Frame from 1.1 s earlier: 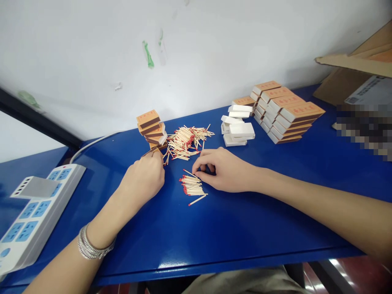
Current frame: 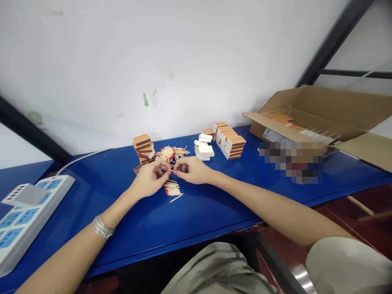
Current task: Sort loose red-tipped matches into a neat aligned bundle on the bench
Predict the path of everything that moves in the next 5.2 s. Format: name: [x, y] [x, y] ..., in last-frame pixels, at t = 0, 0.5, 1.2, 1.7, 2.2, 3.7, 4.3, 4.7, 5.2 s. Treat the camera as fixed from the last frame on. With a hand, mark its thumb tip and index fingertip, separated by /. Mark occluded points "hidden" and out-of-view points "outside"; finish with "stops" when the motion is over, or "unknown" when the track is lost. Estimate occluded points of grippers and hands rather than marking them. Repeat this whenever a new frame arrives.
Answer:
left hand: [169, 174]/[170, 170] [162, 177]/[171, 173] [167, 180]/[172, 176] [166, 181]/[173, 177] [163, 179]/[171, 176] [166, 187]/[170, 183] stops
right hand: [175, 173]/[175, 174] [177, 182]/[175, 183] [288, 176]/[297, 168] [261, 174]/[262, 165] [180, 177]/[176, 176] [181, 199]/[180, 203] [181, 195]/[183, 200] [180, 194]/[179, 200] [178, 194]/[174, 199]

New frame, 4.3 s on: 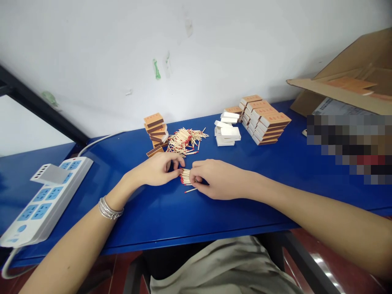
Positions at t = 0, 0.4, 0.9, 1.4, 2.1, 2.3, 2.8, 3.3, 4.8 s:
right hand: [198, 183]/[199, 189] [196, 183]/[195, 189] [194, 182]/[189, 188] [195, 185]/[192, 191] [196, 181]/[189, 186] [196, 183]/[190, 189] [195, 179]/[190, 183] [197, 179]/[190, 183] [195, 173]/[194, 177]

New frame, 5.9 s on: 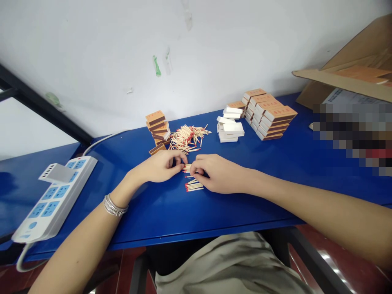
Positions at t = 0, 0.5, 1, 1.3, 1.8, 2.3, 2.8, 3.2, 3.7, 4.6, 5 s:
small bundle of aligned red-tipped matches: [188, 169] [188, 169] [193, 185] stops
right hand: [196, 175]/[198, 181] [197, 172]/[194, 176] [197, 173]/[191, 175] [197, 174]/[192, 177] [198, 172]/[191, 171] [198, 176]/[193, 179] [198, 172]/[189, 171] [198, 174]/[192, 176] [198, 171]/[190, 169] [197, 173]/[190, 172] [198, 173]/[192, 172]

